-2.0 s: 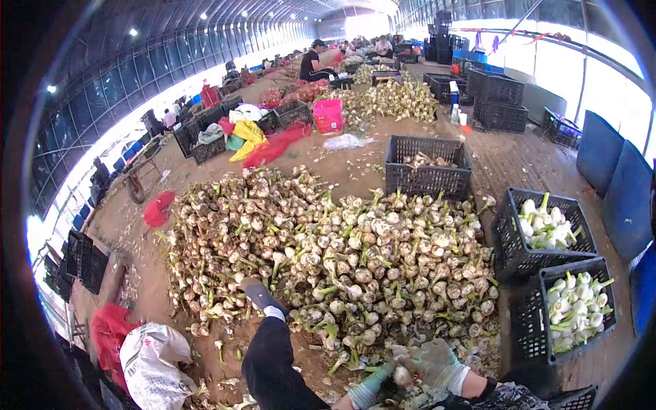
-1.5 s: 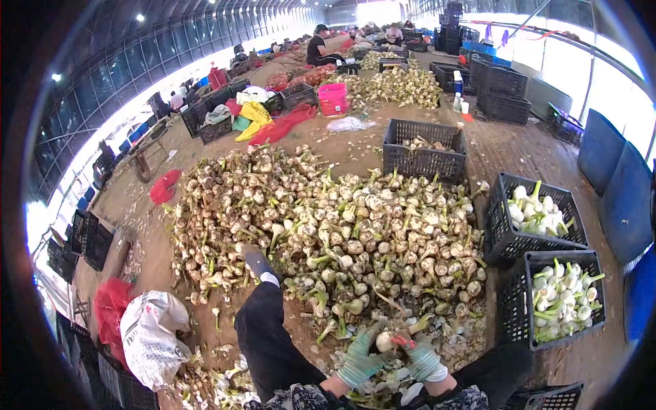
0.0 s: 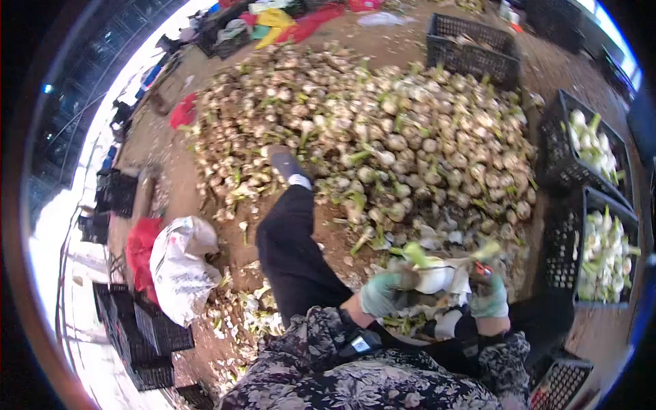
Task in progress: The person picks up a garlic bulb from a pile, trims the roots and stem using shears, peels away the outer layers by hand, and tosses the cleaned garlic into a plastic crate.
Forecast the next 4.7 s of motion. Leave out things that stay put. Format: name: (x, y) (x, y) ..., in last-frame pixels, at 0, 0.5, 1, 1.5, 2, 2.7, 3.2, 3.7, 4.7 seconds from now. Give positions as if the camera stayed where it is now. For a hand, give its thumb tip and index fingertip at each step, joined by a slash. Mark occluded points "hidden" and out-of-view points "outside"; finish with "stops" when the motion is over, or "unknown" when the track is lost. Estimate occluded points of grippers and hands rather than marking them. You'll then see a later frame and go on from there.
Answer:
red-handled shears: (480, 270) (451, 283) (450, 269) (424, 289) (430, 289) (446, 274) (449, 250) (437, 275) (455, 217)
large garlic bulb with thick green stem: (433, 275) (413, 263) (410, 266) (407, 274) (410, 274) (413, 280) (397, 262) (386, 247) (579, 114)
left hand: (415, 274)/(438, 262) (426, 283)/(428, 248) (417, 287)/(419, 248) (419, 290)/(419, 251) (421, 291)/(422, 251) (420, 295)/(427, 256) (394, 242)/(399, 229) (390, 223)/(397, 202) (383, 214)/(387, 215)
right hand: (489, 269)/(476, 261) (457, 276)/(466, 251) (441, 266)/(437, 257) (440, 280)/(442, 269) (440, 276)/(439, 269) (444, 272)/(446, 262) (448, 245)/(452, 240) (433, 275)/(438, 261) (454, 215)/(456, 205)

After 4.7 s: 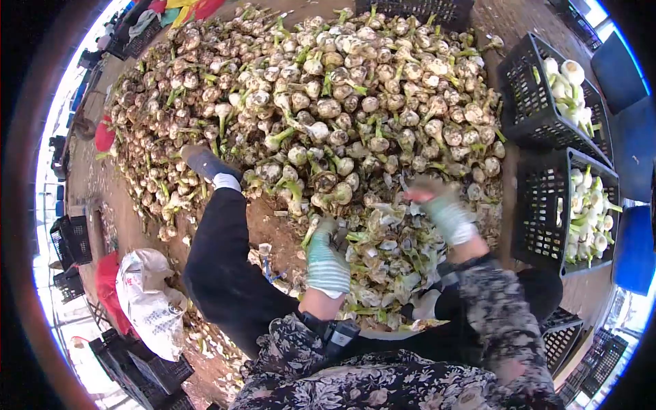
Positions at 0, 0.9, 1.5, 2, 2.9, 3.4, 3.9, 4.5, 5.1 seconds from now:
red-handled shears: (415, 196) (386, 258) (388, 265) (383, 273) (409, 274) (428, 243) (423, 282) (421, 282) (429, 284)
garlic bulb with short thin stem: hidden (356, 249) (349, 270) (345, 272) (365, 273) (351, 276) (385, 300) (393, 292) (390, 307)
left hand: (324, 221)/(330, 218) (341, 246)/(359, 236) (370, 287)/(329, 241) (363, 291)/(333, 245) (368, 300)/(367, 250) (351, 308)/(345, 236) (390, 328)/(377, 256) (402, 319)/(385, 257) (385, 333)/(387, 273)
right hand: (414, 195)/(415, 180) (381, 256)/(381, 231) (386, 271)/(380, 230) (385, 271)/(383, 230) (399, 276)/(396, 246) (423, 259)/(423, 225) (411, 288)/(407, 258) (409, 275)/(408, 253) (411, 287)/(396, 266)

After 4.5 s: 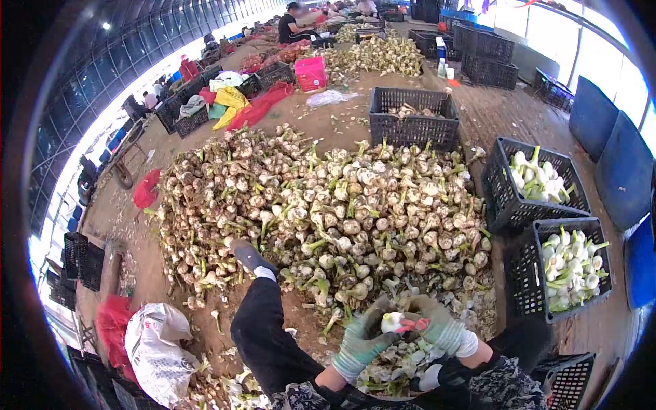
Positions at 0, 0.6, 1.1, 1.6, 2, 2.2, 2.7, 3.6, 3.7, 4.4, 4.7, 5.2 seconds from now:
red-handled shears: (413, 324) (419, 327) (400, 347) (405, 339) (404, 326) (401, 325) (392, 328) (391, 331) (387, 340) (398, 326) stops
garlic bulb with short thin stem: (393, 323) (392, 335) (390, 328) (388, 325) (370, 332) (367, 331) (370, 330) stops
left hand: (399, 337)/(388, 304) (388, 349)/(390, 318) (391, 345)/(383, 313) (386, 337)/(381, 308) (354, 316)/(372, 311) (352, 310)/(369, 315) (354, 307)/(368, 311) stops
right hand: (404, 318)/(403, 307) (406, 327)/(396, 318) (401, 341)/(408, 319) (401, 331)/(403, 314) (399, 321)/(398, 315) (397, 324)/(398, 313) (384, 330)/(379, 322) (386, 332)/(386, 324) (387, 335)/(387, 325) (389, 326)/(386, 321) (396, 328)/(389, 320) (398, 319)/(394, 315)

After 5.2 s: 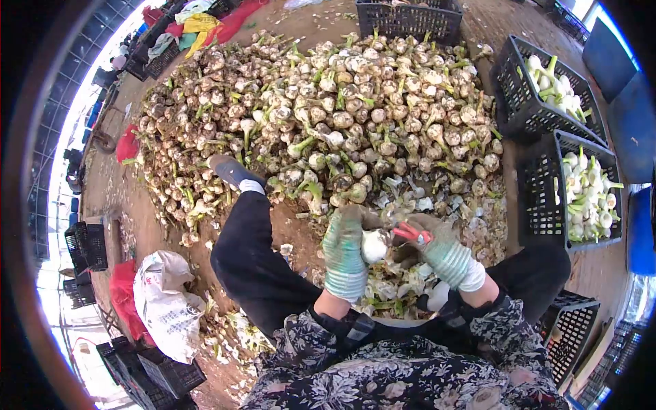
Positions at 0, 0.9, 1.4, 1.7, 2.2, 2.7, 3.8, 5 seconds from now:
red-handled shears: (411, 234) (395, 302) (383, 215) (415, 235) (406, 211) (399, 260) (398, 250) (439, 172)
garlic bulb with short thin stem: (374, 246) (364, 241) (380, 242) (389, 242) (384, 240) (380, 237) (382, 238) hidden
left hand: (351, 216)/(367, 219) (343, 207)/(360, 213) (409, 248)/(399, 242) (370, 213)/(375, 208) (385, 228)/(386, 225) (360, 209)/(380, 216) (366, 210)/(375, 219) (371, 201)/(381, 207)
right hand: (406, 229)/(399, 222) (395, 280)/(385, 264) (385, 228)/(375, 224) (406, 227)/(392, 220) (391, 220)/(393, 202) (401, 247)/(400, 219) (401, 247)/(398, 231) (437, 171)/(436, 168)

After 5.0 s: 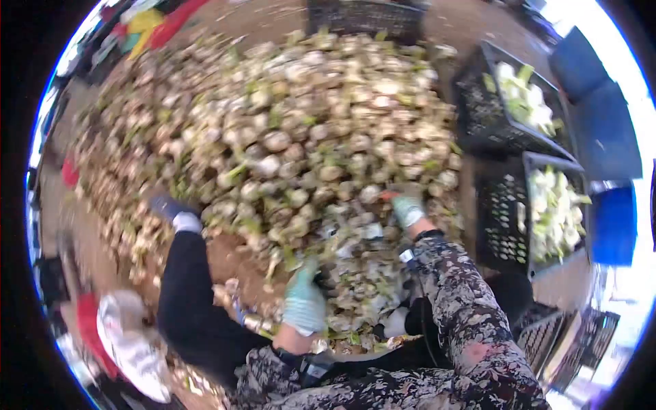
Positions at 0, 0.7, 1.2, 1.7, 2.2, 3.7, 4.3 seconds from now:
red-handled shears: (388, 196) (434, 303) (422, 327) (418, 351) (567, 261) (382, 358) (377, 325)
garlic bulb with long green stem: hidden (399, 317) (402, 334) (366, 308) (355, 291) (349, 355) (353, 327)
left hand: (312, 259)/(323, 262) (404, 331)/(385, 294) (408, 347)/(394, 320) (347, 303)/(357, 307) (338, 281)/(345, 290) (353, 375)/(333, 324) (337, 325)/(338, 304)
right hand: (387, 195)/(385, 190) (432, 309)/(422, 284) (435, 332)/(410, 291) (432, 330)/(440, 292) (567, 259)/(571, 248) (367, 353)/(363, 317) (376, 321)/(370, 308)

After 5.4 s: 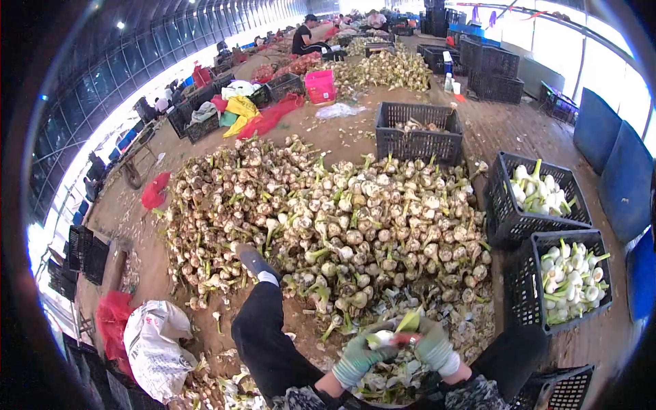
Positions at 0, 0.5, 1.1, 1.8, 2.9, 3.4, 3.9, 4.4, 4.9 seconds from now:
red-handled shears: (404, 339) (411, 343) (404, 341) (403, 340) (491, 306) (351, 301) (406, 320) (404, 335) (410, 333)
garlic bulb with long green stem: (382, 340) (376, 335) (388, 335) (383, 328) (470, 299) hidden hidden hidden hidden
garlic bulb with pale green stem: hidden hidden hidden hidden hidden (342, 302) (362, 322) (383, 332) (389, 325)
left hand: (396, 349)/(390, 323) (384, 351)/(377, 309) (393, 348)/(388, 313) (376, 316)/(377, 303) (371, 321)/(374, 314) (330, 317)/(331, 315) (360, 325)/(364, 313) (391, 343)/(379, 317) (384, 318)/(390, 312)
right hand: (400, 336)/(400, 325) (407, 347)/(403, 327) (407, 331)/(406, 325) (398, 325)/(401, 316) (467, 312)/(459, 292) (354, 300)/(354, 288) (394, 321)/(392, 309) (400, 334)/(403, 314) (411, 332)/(405, 321)

